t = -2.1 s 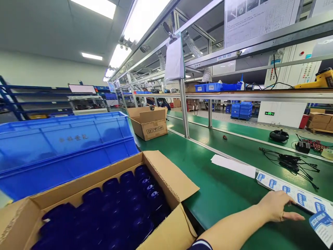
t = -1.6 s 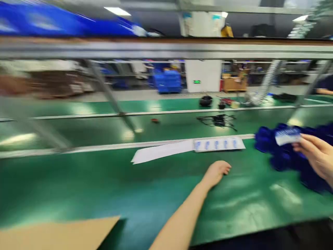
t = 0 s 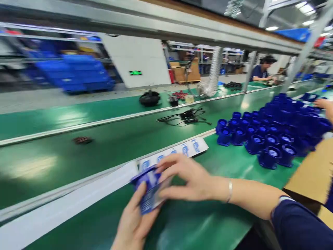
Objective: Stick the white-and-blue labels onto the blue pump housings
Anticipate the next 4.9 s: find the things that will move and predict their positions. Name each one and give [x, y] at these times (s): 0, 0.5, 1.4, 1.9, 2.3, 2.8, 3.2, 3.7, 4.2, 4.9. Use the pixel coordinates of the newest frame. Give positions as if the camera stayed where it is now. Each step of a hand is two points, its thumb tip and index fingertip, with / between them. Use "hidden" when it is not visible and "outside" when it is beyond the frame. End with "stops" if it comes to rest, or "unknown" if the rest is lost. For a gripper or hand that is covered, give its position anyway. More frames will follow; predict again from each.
white-and-blue label: [154, 198] [184, 174] [187, 180] stops
blue pump housing: [148, 186] [166, 191] [170, 186] [174, 187] stops
left hand: [149, 188]/[154, 177] [161, 187]/[168, 181] [172, 185]/[173, 177] [174, 186]/[175, 176] [175, 187]/[177, 178] [175, 186]/[177, 179] [175, 187]/[177, 179] [175, 187]/[177, 180] [182, 187]/[177, 179] [182, 186]/[177, 179]
right hand: [155, 197]/[155, 187] [184, 172]/[184, 161] [182, 183]/[190, 180] stops

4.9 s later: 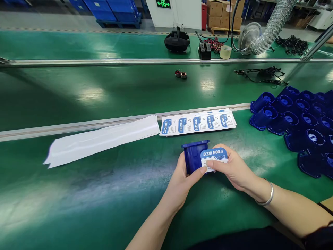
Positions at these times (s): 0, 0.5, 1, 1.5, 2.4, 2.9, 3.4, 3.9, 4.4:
white-and-blue label: [214, 159] [214, 159] [216, 161] [218, 166] [212, 166] [209, 163] [211, 176] [212, 166] [211, 166]
blue pump housing: [197, 158] [197, 157] [199, 158] [201, 160] [199, 160] [193, 160] [201, 167] [196, 161] [196, 161]
left hand: [207, 163]/[200, 149] [207, 163]/[200, 149] [208, 165]/[202, 150] [209, 169]/[204, 152] [202, 164]/[202, 150] [193, 164]/[194, 152] [199, 174]/[207, 154] [193, 158]/[199, 148] [193, 159]/[199, 150]
right hand: [207, 163]/[213, 157] [206, 164]/[211, 156] [211, 155]/[211, 157] [214, 158]/[216, 162] [221, 168]/[214, 149] unknown

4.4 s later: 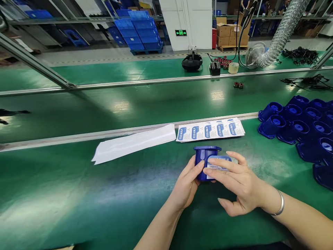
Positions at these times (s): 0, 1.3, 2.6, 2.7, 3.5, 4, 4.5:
white-and-blue label: [221, 167] [219, 169] [219, 170] [219, 170] [216, 171] [214, 172] [211, 180]
blue pump housing: [207, 163] [213, 165] [221, 168] [221, 168] [219, 168] [217, 169] [216, 175]
left hand: [205, 161]/[210, 154] [212, 171]/[209, 157] [212, 160]/[224, 163] [214, 161]/[222, 162] [213, 160]/[218, 155] [223, 170]/[218, 157] [213, 162]/[214, 161]
right hand: [222, 196]/[208, 172] [230, 158]/[240, 172] [228, 151]/[221, 145] [226, 151]/[222, 144] [225, 160]/[219, 146] [225, 163]/[217, 150] [222, 179]/[214, 156]

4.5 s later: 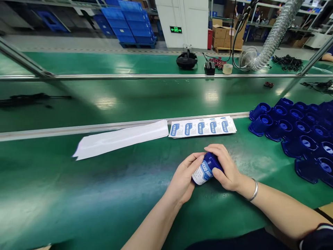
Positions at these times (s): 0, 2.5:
white-and-blue label: [202, 173] [207, 145]
blue pump housing: [207, 168] [209, 149]
left hand: [204, 156]/[206, 156] [216, 152]/[211, 136]
right hand: [213, 171]/[206, 150] [219, 133]/[208, 138]

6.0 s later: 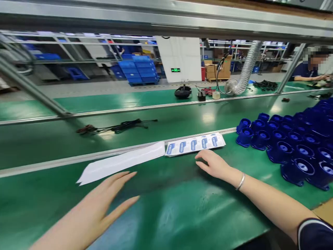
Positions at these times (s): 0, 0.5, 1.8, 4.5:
sheet of labels: [195, 144] [197, 143] [197, 144] [218, 189]
left hand: [133, 196]/[135, 174] [183, 154]/[171, 142] [184, 153]/[184, 146] [203, 210]/[210, 202]
right hand: [198, 164]/[196, 161] [214, 149]/[217, 133] [217, 147]/[214, 147] [237, 200]/[235, 198]

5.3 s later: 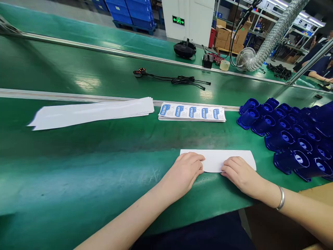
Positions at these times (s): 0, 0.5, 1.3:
left hand: [201, 169]/[201, 176] [204, 164]/[201, 172] [202, 161]/[199, 171]
right hand: [223, 174]/[222, 173] [222, 166]/[222, 169] [222, 164]/[224, 167]

